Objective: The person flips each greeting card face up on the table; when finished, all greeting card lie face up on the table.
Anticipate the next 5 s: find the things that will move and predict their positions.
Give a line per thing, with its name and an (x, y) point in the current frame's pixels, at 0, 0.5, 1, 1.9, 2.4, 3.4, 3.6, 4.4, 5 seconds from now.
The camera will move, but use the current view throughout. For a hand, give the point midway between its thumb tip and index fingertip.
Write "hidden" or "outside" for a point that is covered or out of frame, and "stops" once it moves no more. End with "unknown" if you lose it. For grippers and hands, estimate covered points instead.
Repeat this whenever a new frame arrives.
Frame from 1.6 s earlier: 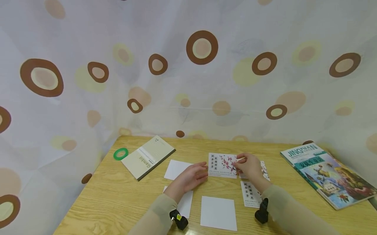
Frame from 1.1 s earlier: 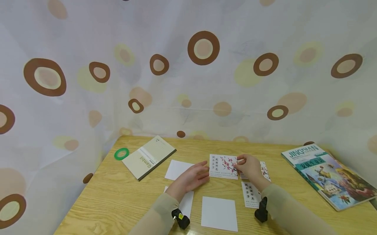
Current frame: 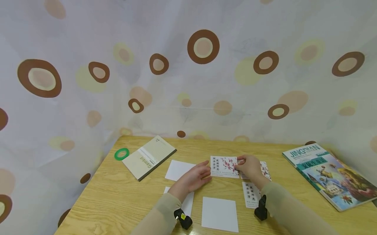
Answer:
carnation greeting card: (220, 214) (220, 214) (220, 214) (220, 214) (220, 214) (220, 214) (221, 216) (221, 209) (221, 206)
left hand: (213, 164) (213, 164) (208, 164) (204, 175) (208, 180) (208, 183) (209, 184) (206, 182) (205, 183)
right hand: (238, 162) (238, 162) (240, 162) (241, 179) (238, 196) (231, 217) (232, 217) (234, 211) (234, 206)

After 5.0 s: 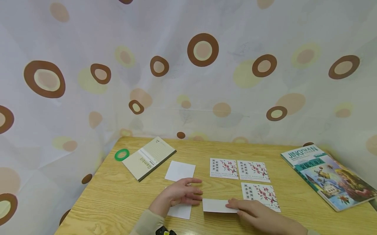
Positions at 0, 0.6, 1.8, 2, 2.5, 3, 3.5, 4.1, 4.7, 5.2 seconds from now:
carnation greeting card: (220, 206) (220, 202) (222, 196) (223, 196) (224, 195) (224, 193) stops
left hand: (205, 183) (206, 184) (210, 185) (211, 185) (213, 184) (214, 183) (214, 181) (215, 180) (214, 182) (214, 183)
right hand: (233, 206) (236, 202) (240, 185) (240, 182) (242, 178) (241, 179) (241, 179) (243, 178) stops

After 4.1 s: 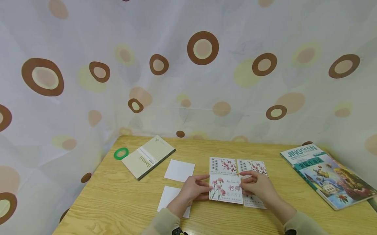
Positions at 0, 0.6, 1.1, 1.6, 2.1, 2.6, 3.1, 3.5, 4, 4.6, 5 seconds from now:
carnation greeting card: (226, 188) (225, 188) (226, 191) (224, 192) (211, 196) stops
left hand: (215, 179) (213, 181) (213, 182) (211, 182) (205, 179) (185, 171) (175, 170) (171, 169) (167, 169) stops
right hand: (242, 177) (242, 179) (244, 180) (244, 179) (236, 176) (225, 170) (210, 169) (203, 171) (195, 175) (191, 177) (190, 175)

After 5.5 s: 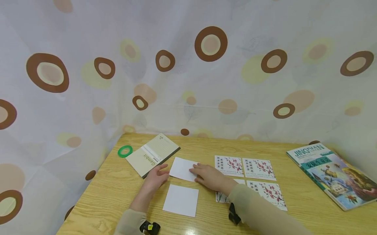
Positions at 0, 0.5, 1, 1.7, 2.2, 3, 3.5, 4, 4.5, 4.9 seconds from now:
plum blossom greeting card: (184, 169) (184, 169) (184, 169) (184, 168) (184, 166) (183, 166) (188, 166) (189, 167) (191, 167) (194, 166)
left hand: (173, 167) (174, 168) (175, 168) (174, 168) (173, 167) (173, 164) (175, 163) (178, 163) (179, 162) (183, 162)
right hand: (196, 172) (196, 173) (196, 174) (196, 172) (196, 170) (197, 166) (200, 160) (204, 156) (206, 155) (208, 154)

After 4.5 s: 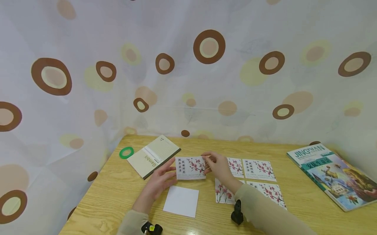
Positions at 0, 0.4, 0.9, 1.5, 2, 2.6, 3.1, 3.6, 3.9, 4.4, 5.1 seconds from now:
plum blossom greeting card: (191, 168) (194, 166) (196, 167) (197, 164) stops
left hand: (180, 163) (183, 163) (187, 165) (188, 163) (189, 163) (189, 164) (190, 164) (190, 164) (190, 164) (183, 164) (177, 171)
right hand: (205, 155) (208, 155) (210, 155) (212, 155) (213, 155) (214, 157) (215, 159) (214, 159) (215, 159) (214, 162) (207, 182)

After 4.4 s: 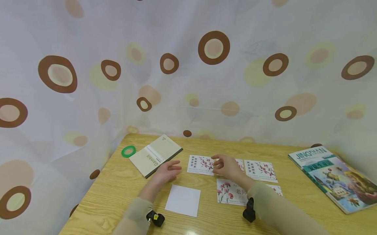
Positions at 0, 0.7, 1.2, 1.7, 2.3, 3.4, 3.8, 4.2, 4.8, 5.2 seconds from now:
plum blossom greeting card: (183, 200) (183, 200) (183, 200) (183, 200) (183, 200) (183, 201) (183, 199) (184, 198) (186, 193) (187, 192)
left hand: (185, 164) (179, 170) (177, 173) (177, 175) (177, 176) (179, 177) (179, 177) (178, 178) (179, 179) (180, 180)
right hand: (215, 162) (209, 182) (202, 196) (197, 204) (196, 208) (196, 208) (196, 206) (198, 204) (201, 198) (203, 193)

